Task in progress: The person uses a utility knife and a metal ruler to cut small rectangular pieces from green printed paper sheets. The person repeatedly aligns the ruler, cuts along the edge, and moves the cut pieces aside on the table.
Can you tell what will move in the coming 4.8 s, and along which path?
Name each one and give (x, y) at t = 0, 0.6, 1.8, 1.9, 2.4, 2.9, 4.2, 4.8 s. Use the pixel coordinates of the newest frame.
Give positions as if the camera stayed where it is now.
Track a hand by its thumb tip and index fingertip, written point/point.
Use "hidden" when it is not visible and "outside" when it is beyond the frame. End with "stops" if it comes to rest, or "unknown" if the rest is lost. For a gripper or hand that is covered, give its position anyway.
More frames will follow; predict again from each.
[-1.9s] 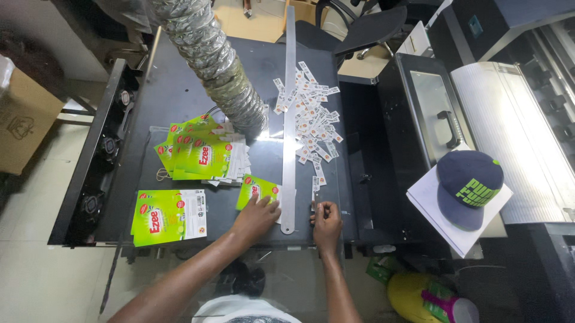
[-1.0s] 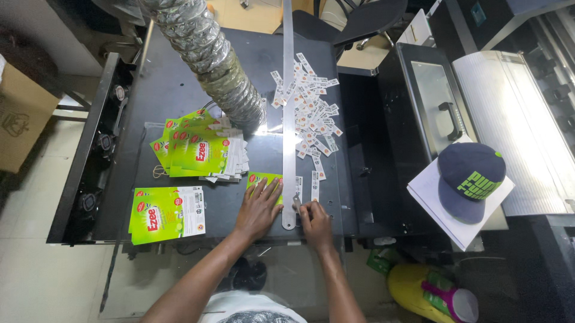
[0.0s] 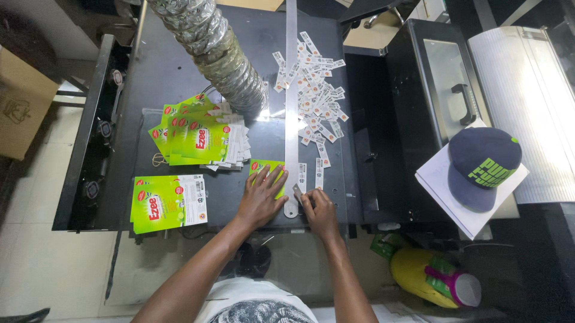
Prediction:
utility knife blade: (298, 193) (297, 194) (298, 193) (298, 193) (316, 179) (302, 163) (302, 205) (304, 175)
left hand: (287, 197)/(288, 174) (288, 195)/(288, 173) (291, 206)/(288, 172) stops
right hand: (303, 195)/(305, 200) (303, 196)/(305, 200) (304, 195)/(306, 200) (304, 193)/(306, 198) (312, 181)/(313, 175) (299, 162)/(299, 156) (304, 210)/(300, 203) (301, 182)/(297, 176)

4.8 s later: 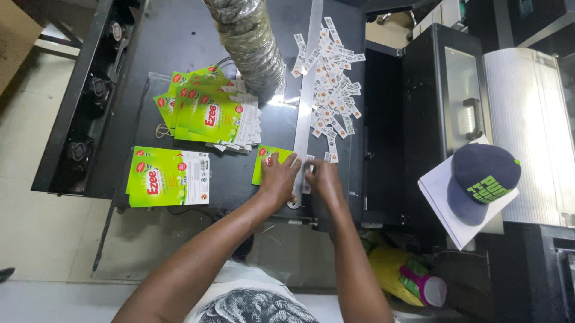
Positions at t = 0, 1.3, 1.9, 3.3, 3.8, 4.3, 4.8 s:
utility knife blade: (310, 167) (302, 192) (301, 193) (304, 193) (301, 192) stops
green Ezee printed sheet: (279, 169) (256, 194) (216, 118) stops
green Ezee printed sheet: (169, 178) (169, 178) (169, 178) (270, 174) (279, 172) stops
left hand: (293, 198)/(299, 161) (267, 209)/(270, 188) (234, 135)/(233, 107) (271, 192)/(275, 190) (291, 184)/(295, 164) stops
right hand: (306, 173)/(302, 166) (304, 200)/(304, 197) (305, 200)/(304, 197) (307, 199)/(306, 196) (305, 200)/(303, 196) stops

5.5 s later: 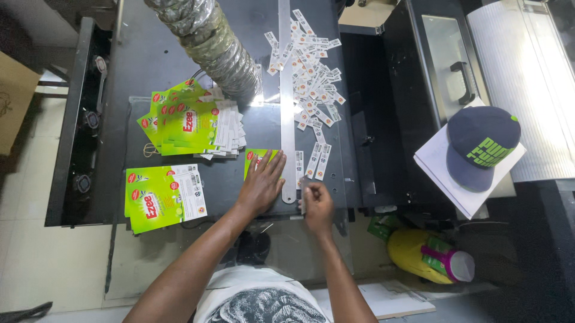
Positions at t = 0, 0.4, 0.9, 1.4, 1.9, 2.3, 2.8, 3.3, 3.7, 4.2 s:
utility knife blade: (304, 190) (303, 188) (309, 186) (304, 155) (302, 150) (305, 147) (300, 149) (300, 170) (301, 194) (303, 156)
left hand: (285, 179)/(287, 157) (292, 186)/(286, 158) stops
right hand: (308, 191)/(305, 188) (307, 188)/(306, 186) (312, 183)/(312, 181) (299, 154)/(298, 147) (300, 152)/(300, 146) (303, 143)/(304, 142) (300, 147)/(299, 142) (301, 171)/(298, 166) (301, 199)/(302, 193) (305, 155)/(305, 151)

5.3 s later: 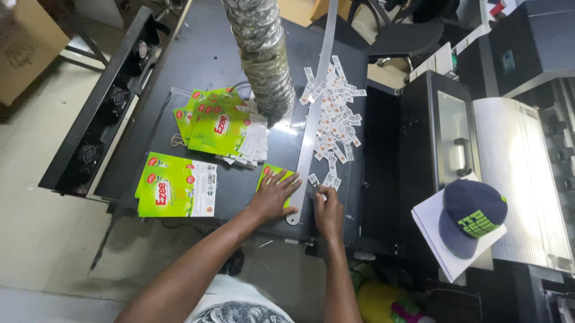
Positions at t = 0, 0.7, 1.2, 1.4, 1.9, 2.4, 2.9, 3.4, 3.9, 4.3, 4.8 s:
utility knife blade: (322, 196) (314, 197) (304, 208) (302, 209) (302, 208) (300, 208) (301, 208) (301, 209) (301, 207) hidden hidden
green Ezee printed sheet: (279, 188) (279, 187) (272, 200) (268, 204) (247, 126) (232, 130) stops
green Ezee printed sheet: (178, 188) (178, 188) (178, 188) (178, 188) (178, 188) (179, 188) (176, 183) (268, 195) (276, 183) (282, 183) (285, 182)
left hand: (295, 210)/(301, 182) (299, 211)/(301, 181) (284, 223)/(288, 198) (280, 222)/(287, 200) (254, 142)/(261, 131) (203, 178)/(207, 158) (163, 208)/(178, 194) (262, 210)/(263, 214) (276, 205)/(285, 200) (290, 200)/(294, 181) (290, 196)/(300, 178)
right hand: (319, 196)/(320, 193) (321, 192)/(320, 188) (308, 204)/(307, 202) (307, 204)/(306, 202) (307, 205)/(306, 203) (306, 205)/(306, 203) (306, 204)/(307, 207) (306, 204)/(305, 203) (309, 205)/(307, 201) (308, 212)/(301, 200) (291, 221)/(295, 202)

